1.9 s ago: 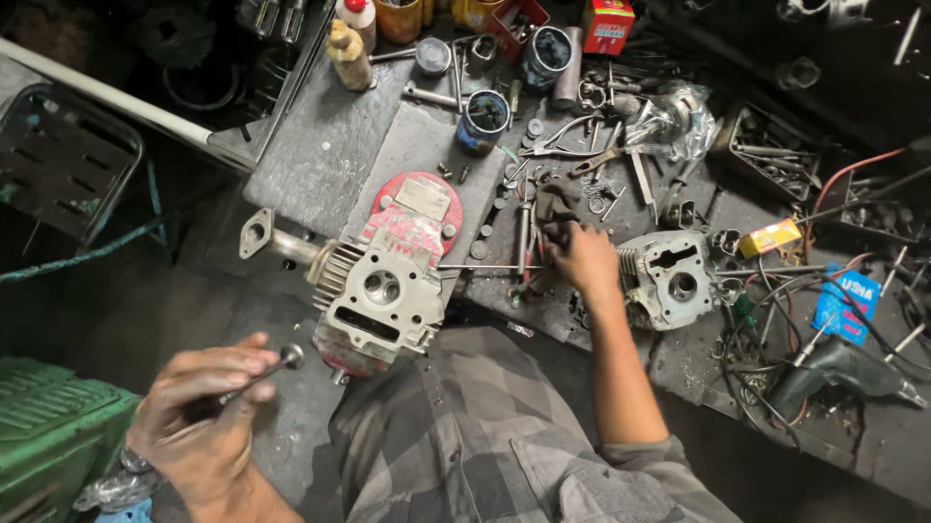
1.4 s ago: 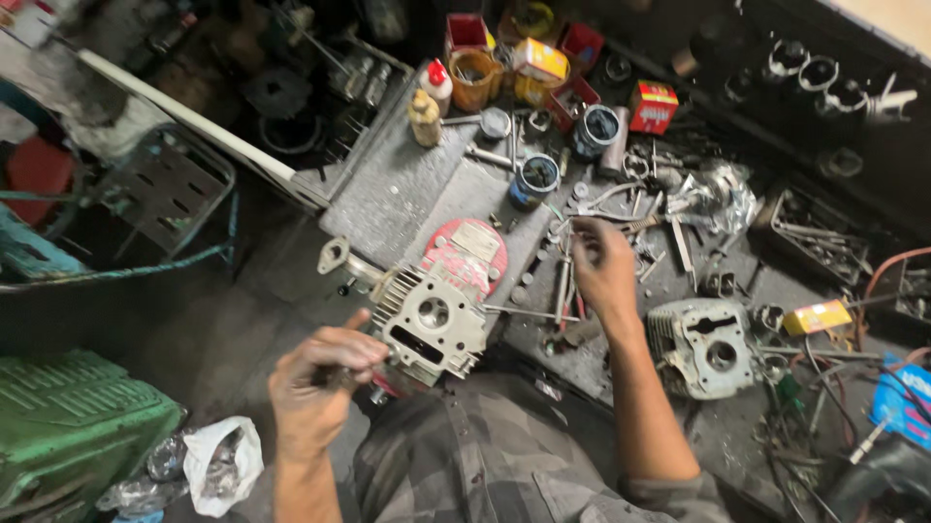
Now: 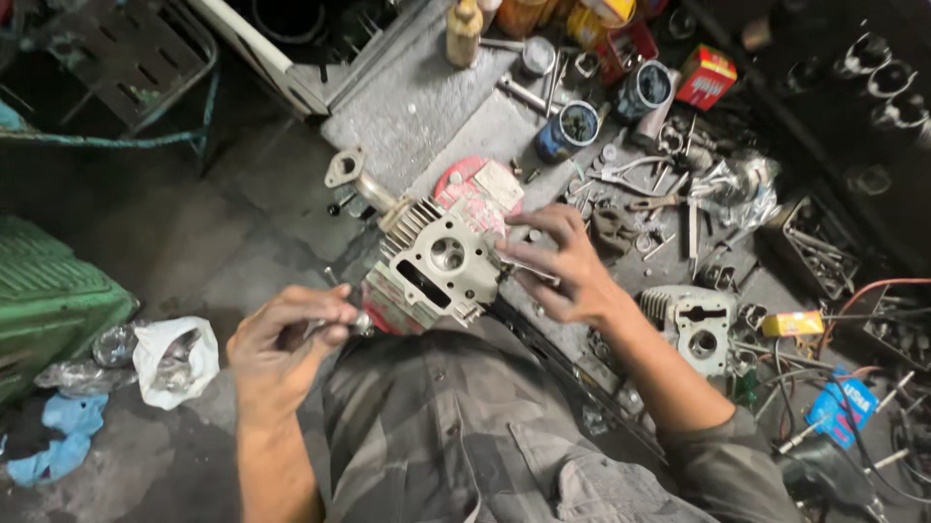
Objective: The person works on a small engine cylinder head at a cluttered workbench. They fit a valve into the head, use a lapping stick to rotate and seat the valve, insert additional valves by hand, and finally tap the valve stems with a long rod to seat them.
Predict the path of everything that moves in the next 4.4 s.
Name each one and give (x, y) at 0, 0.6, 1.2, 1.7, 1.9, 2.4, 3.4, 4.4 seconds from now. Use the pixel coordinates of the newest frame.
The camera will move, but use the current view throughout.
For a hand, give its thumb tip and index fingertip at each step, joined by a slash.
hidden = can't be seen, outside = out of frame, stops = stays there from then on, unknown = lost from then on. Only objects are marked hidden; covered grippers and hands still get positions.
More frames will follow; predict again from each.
steel engine valve: (342, 324) (380, 306) (373, 310) (377, 312) (379, 312) (382, 318) (400, 316) (404, 318)
left hand: (345, 324)/(330, 313) (390, 312)/(381, 295) (387, 314)/(376, 298) (391, 318)/(382, 301) (393, 319)/(384, 302) (395, 323)/(386, 305) (415, 325)/(406, 304) (417, 320)/(409, 303)
right hand: (525, 273)/(505, 243) (508, 324)/(488, 293) (511, 324)/(493, 293) (513, 324)/(496, 294) (517, 321)/(498, 289) (553, 299)/(518, 282) (543, 312)/(496, 296) (530, 319)/(503, 278)

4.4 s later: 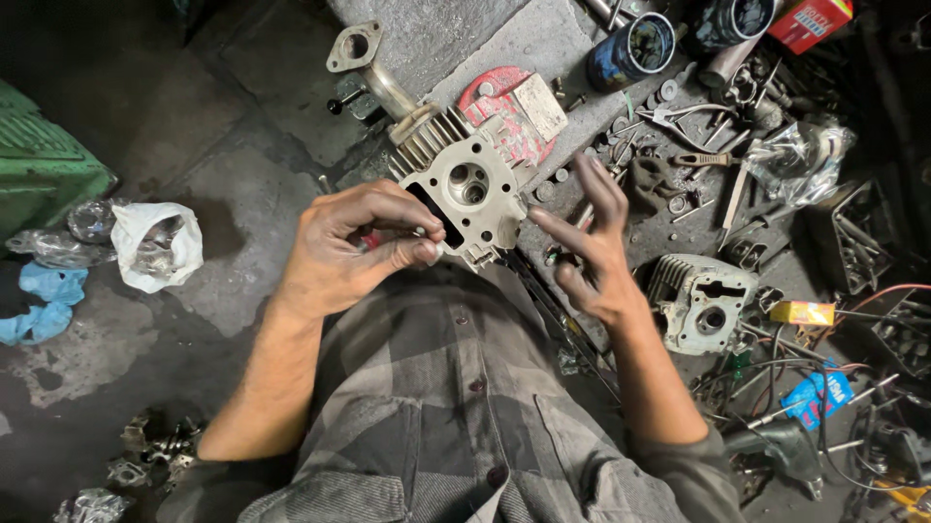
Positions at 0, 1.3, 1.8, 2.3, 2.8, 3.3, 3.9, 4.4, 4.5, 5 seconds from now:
steel engine valve: (419, 244) (424, 255) (421, 243) (527, 276) (412, 191) (356, 188) (419, 209) (331, 198) (357, 194) (342, 208)
dark greasy rag: (650, 182) (650, 182) (650, 182) (650, 182) (650, 182) (689, 260) (499, 218) (636, 244) (554, 200) (607, 311)
left hand: (434, 248)/(427, 227) (438, 261)/(430, 239) (431, 245)/(423, 228) (505, 287)/(492, 273) (419, 202)/(390, 198) (359, 194)/(326, 194) (419, 225)/(394, 206) (328, 205)/(302, 194) (346, 203)/(323, 192) (348, 216)/(320, 207)
right hand: (554, 265)/(530, 214) (538, 270)/(534, 232) (704, 249)/(621, 203) (666, 270)/(591, 221) (618, 228)/(619, 189) (727, 236)/(741, 223) (491, 283)/(486, 211) (620, 246)/(634, 225) (545, 221)/(559, 191) (619, 288)/(617, 276)

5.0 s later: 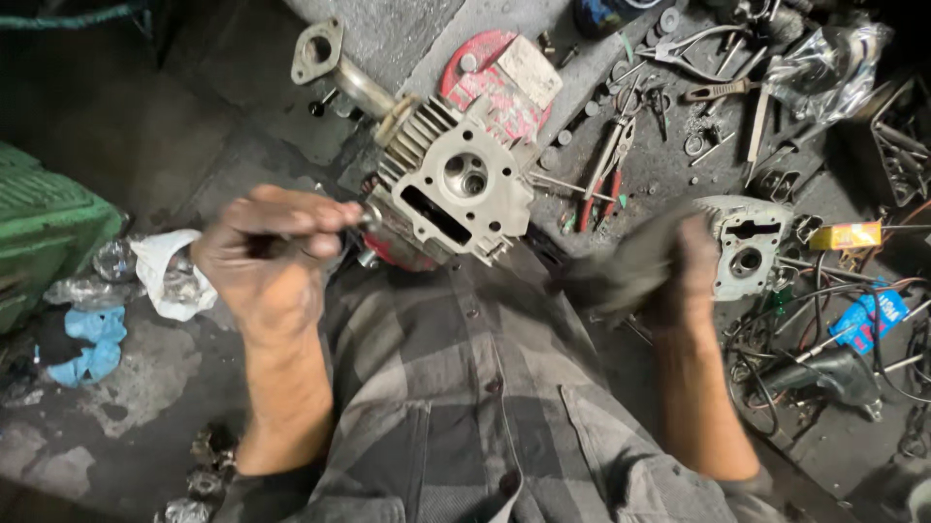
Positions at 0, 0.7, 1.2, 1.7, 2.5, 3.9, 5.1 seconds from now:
steel engine valve: (335, 224) (326, 228) (348, 234) (342, 253) (349, 253) (332, 240) (302, 246)
dark greasy rag: (633, 272) (613, 267) (670, 249) (678, 207) (505, 237) (666, 196) (671, 194)
left hand: (342, 231)/(310, 228) (329, 234)/(301, 223) (352, 254)/(323, 237) (342, 261)/(311, 256) (346, 265)/(318, 255) (322, 250)/(295, 241) (304, 258)/(274, 250)
right hand: (643, 246)/(639, 233) (624, 246)/(612, 249) (671, 223)/(677, 214) (657, 248)/(680, 211) (536, 282)/(511, 254) (634, 241)/(637, 208) outside

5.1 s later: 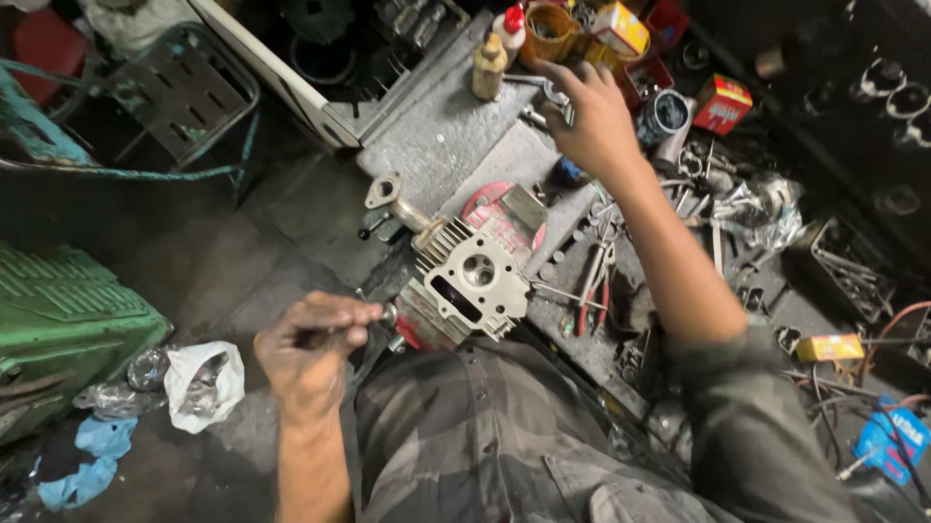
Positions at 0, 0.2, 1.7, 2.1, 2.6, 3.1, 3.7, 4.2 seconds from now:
steel engine valve: (361, 320) (326, 361) (409, 299) (441, 295) (430, 300) stops
left hand: (361, 329)/(342, 321) (329, 368)/(311, 361) (412, 306)/(398, 293) (450, 301)/(438, 289) (440, 306)/(426, 297) stops
right hand: (548, 113)/(541, 62) (528, 46)/outside (563, 324)/(540, 276) (532, 351)/(518, 313) (539, 347)/(522, 320) stops

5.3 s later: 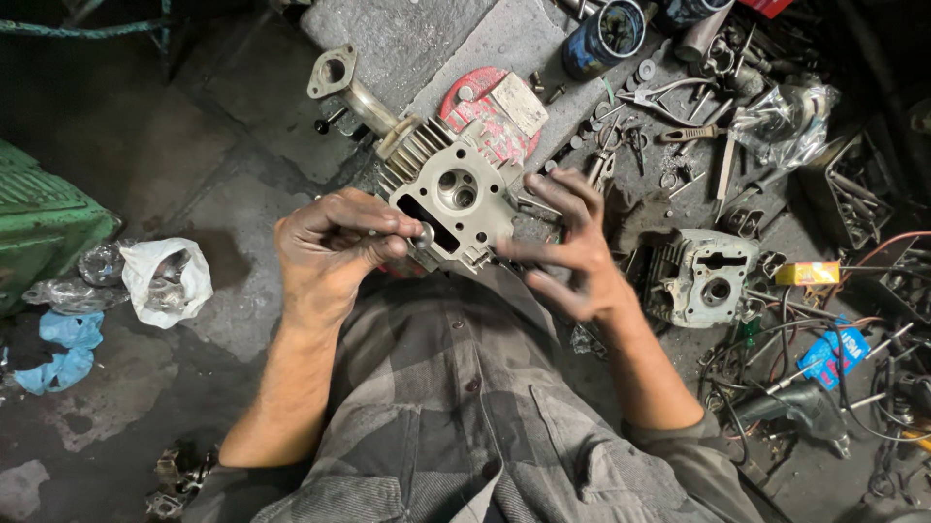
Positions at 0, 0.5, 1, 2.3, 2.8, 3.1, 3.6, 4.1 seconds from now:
right hand: (529, 274)/(513, 250) (513, 275)/(502, 234) (545, 270)/(529, 233) (543, 260)/(530, 225) (637, 237)/(574, 239) (505, 279)/(494, 227) (541, 265)/(525, 220) (568, 257)/(529, 238)

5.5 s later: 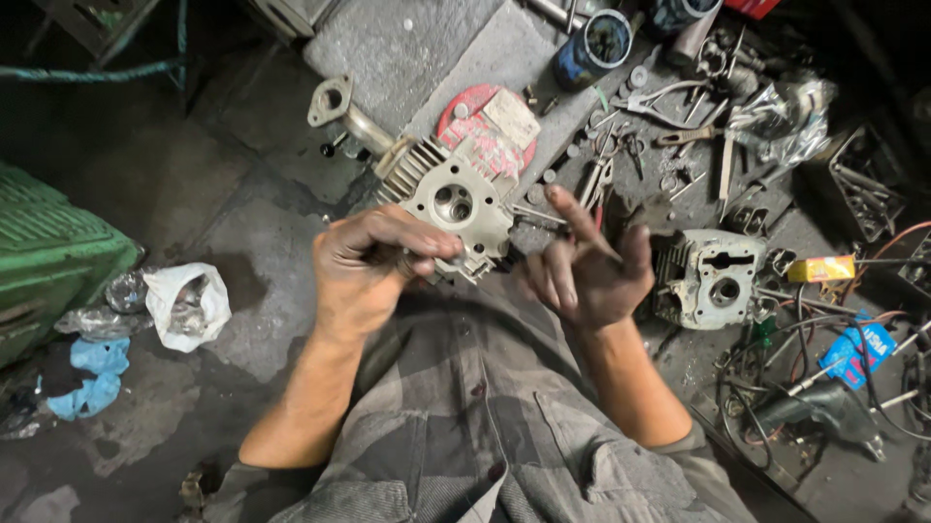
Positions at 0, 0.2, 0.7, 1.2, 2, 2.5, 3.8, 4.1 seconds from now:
steel engine valve: (436, 260) (509, 269) (526, 265) (509, 268) (515, 281) (502, 258) (529, 255) (526, 257)
left hand: (440, 256)/(431, 254) (497, 272)/(489, 271) (517, 268)/(516, 280) (519, 270)/(512, 270) (527, 299)/(489, 275) (513, 282)/(474, 261) (513, 258)/(520, 269) (521, 262)/(522, 262)
right hand: (649, 230)/(558, 195) (623, 251)/(545, 204) (584, 314)/(540, 232) (542, 316)/(537, 230) (534, 300)/(561, 210) (514, 305)/(505, 263) (581, 277)/(543, 226) (578, 277)/(541, 236)

